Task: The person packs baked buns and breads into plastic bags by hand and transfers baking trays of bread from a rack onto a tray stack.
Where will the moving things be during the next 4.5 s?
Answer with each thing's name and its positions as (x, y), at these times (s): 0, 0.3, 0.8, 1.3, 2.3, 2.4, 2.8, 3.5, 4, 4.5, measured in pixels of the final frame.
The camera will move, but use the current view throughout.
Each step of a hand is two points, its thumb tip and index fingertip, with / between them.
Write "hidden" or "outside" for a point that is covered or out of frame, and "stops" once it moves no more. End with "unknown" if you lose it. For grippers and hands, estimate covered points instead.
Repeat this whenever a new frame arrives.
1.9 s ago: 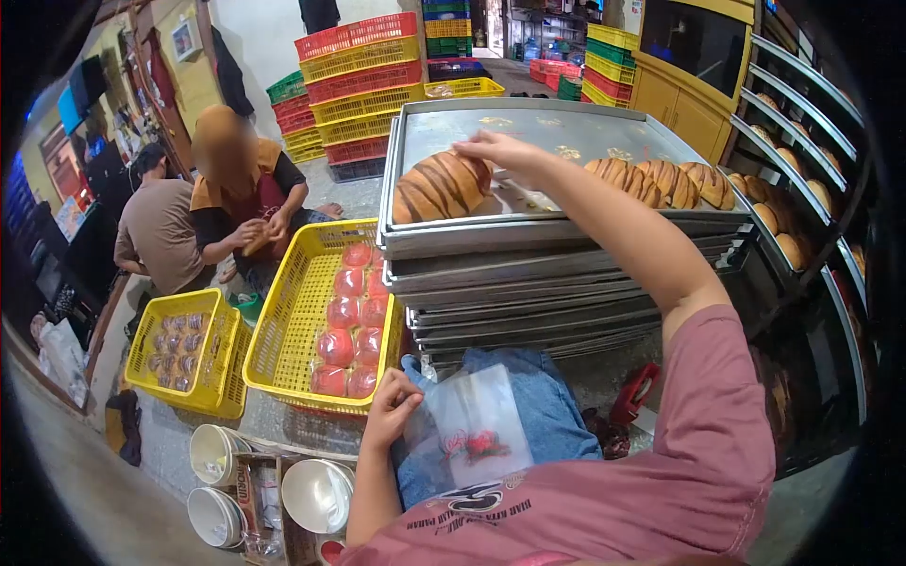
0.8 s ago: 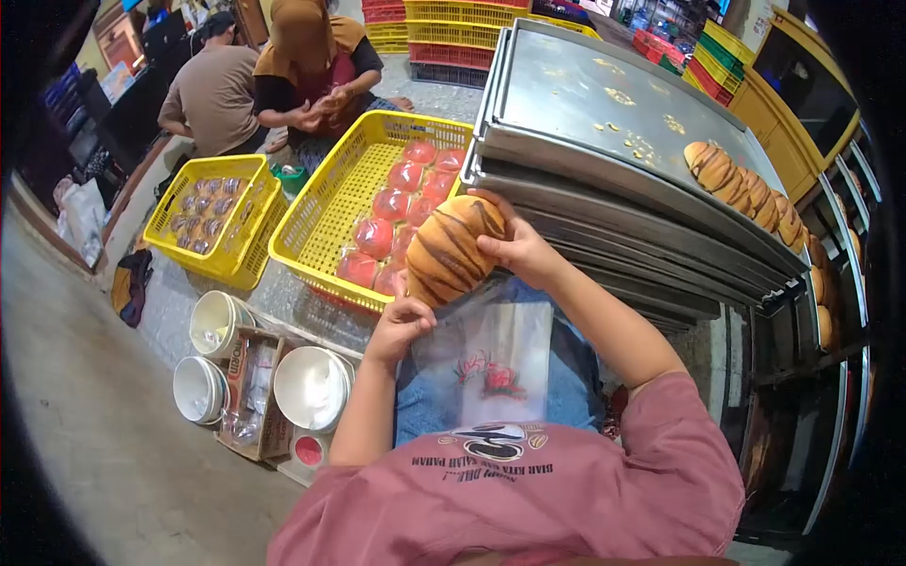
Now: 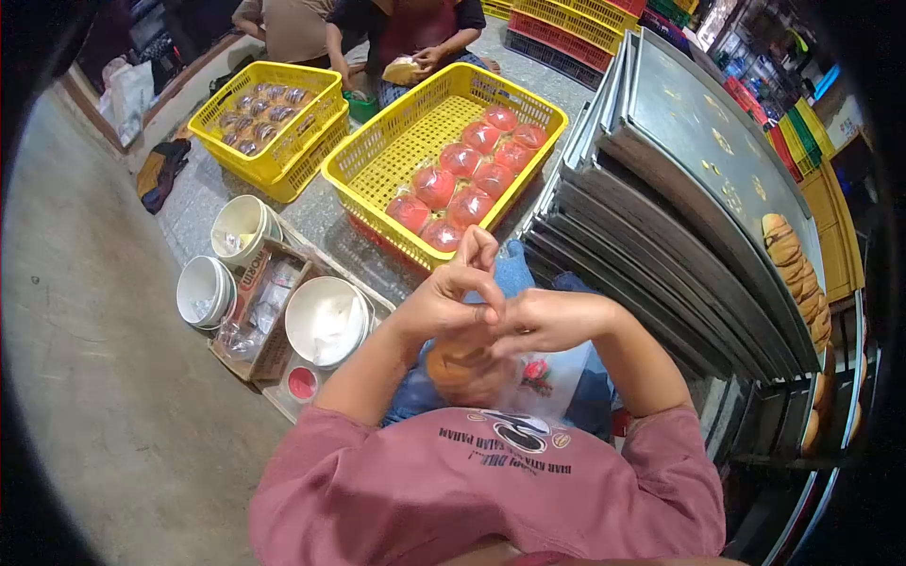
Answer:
chocolate-striped bread: (467, 368) (451, 365) (402, 176) (450, 120) stops
chocolate-striped bread: (781, 246) (781, 246) (781, 246) (781, 246) (781, 246) (781, 246) (782, 256) (783, 256) (802, 202) (727, 175)
clear printed plastic bag: (470, 374) (452, 368) (405, 177) (450, 120) stops
clear printed plastic bag: hidden hidden hidden (540, 350) (573, 361) (574, 341) (545, 341) (537, 343) stops
left hand: (499, 332)/(495, 319) (476, 310)/(470, 295) (384, 237)/(385, 229) (541, 295)/(552, 286) (563, 339)/(560, 331) (552, 323)/(543, 315) (544, 301)/(537, 296) stops
right hand: (500, 362)/(491, 344) (466, 348)/(440, 336) (455, 151)/(448, 155) (566, 317)/(568, 300) (596, 346)/(595, 339) (664, 372)/(657, 359) (797, 222)/(793, 226) (769, 263)/(769, 222) (792, 207)/(789, 167) (746, 150)/(744, 179)

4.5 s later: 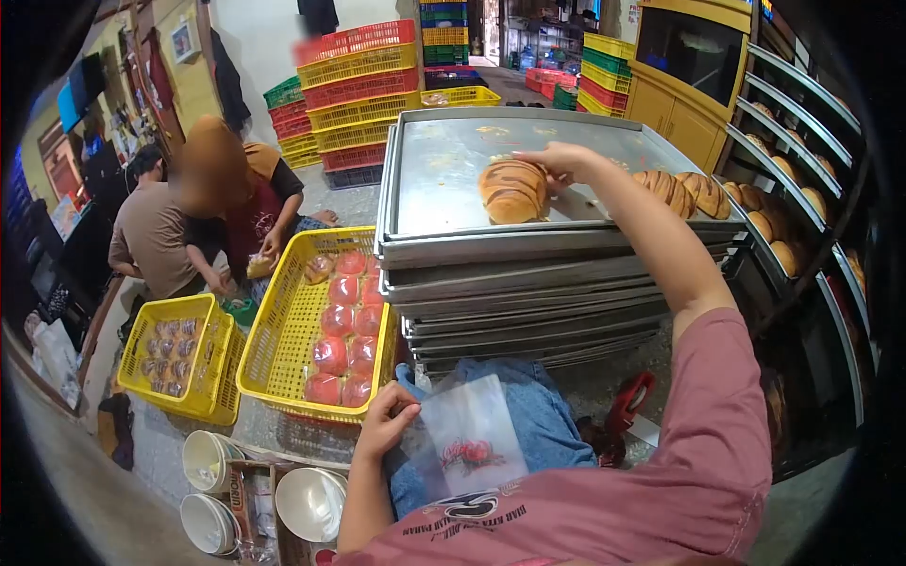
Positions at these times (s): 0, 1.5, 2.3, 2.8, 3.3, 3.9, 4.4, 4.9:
chocolate-striped bread: (514, 190) (408, 367) (418, 481) (350, 379) (263, 261) stops
clear printed plastic bag: (442, 439) (417, 450) (427, 482) (355, 380) (263, 261) stops
clear printed plastic bag: hidden hidden hidden hidden (448, 445) (471, 437) (454, 429) (452, 437)
left hand: (420, 409)/(414, 408) (367, 441)/(365, 435) (382, 464)/(379, 456) (232, 463)/(231, 453) (378, 413)/(366, 397) (429, 403)/(433, 396) (409, 401)/(403, 411) (430, 405)/(418, 410)
right hand: (513, 156)/(534, 176) (386, 361)/(381, 331) (390, 456)/(376, 449) (311, 338)/(311, 347) (411, 388)/(399, 363) (457, 394)/(454, 387) (586, 318)/(570, 302) (652, 161)/(659, 169)

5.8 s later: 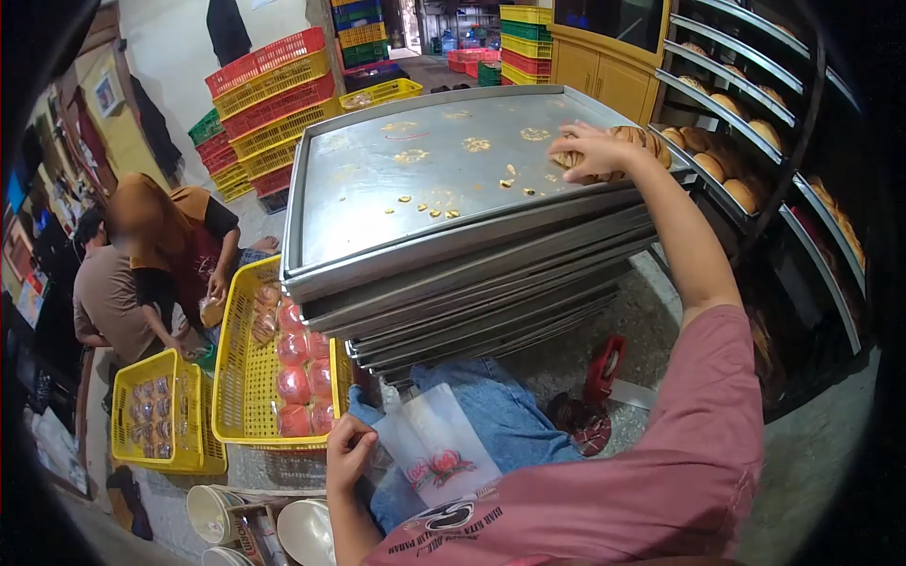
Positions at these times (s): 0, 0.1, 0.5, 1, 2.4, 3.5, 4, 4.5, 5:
chocolate-striped bread: (590, 158) (594, 158) (609, 154) (590, 152) (372, 448) (259, 412) (243, 406) stops
clear printed plastic bag: (408, 460) (408, 461) (408, 459) (408, 460) (387, 484) (261, 414) (243, 406) stops
clear printed plastic bag: hidden hidden hidden hidden (401, 476) (401, 476) (411, 471) (410, 467) (417, 440)
left hand: (378, 435)/(370, 440) (378, 435)/(370, 440) (375, 436)/(368, 439) (376, 440)/(367, 441) (324, 483)/(323, 477) (222, 509)/(221, 501) (378, 428)/(362, 415) (382, 435)/(382, 424) (351, 433)/(348, 440)
right hand: (573, 180)/(561, 150) (574, 162)/(562, 139) (594, 126)/(603, 129) (575, 148)/(572, 131) (341, 451)/(311, 431) (236, 383)/(242, 392) (404, 425)/(399, 412) (400, 418)/(392, 413) (471, 425)/(465, 416)

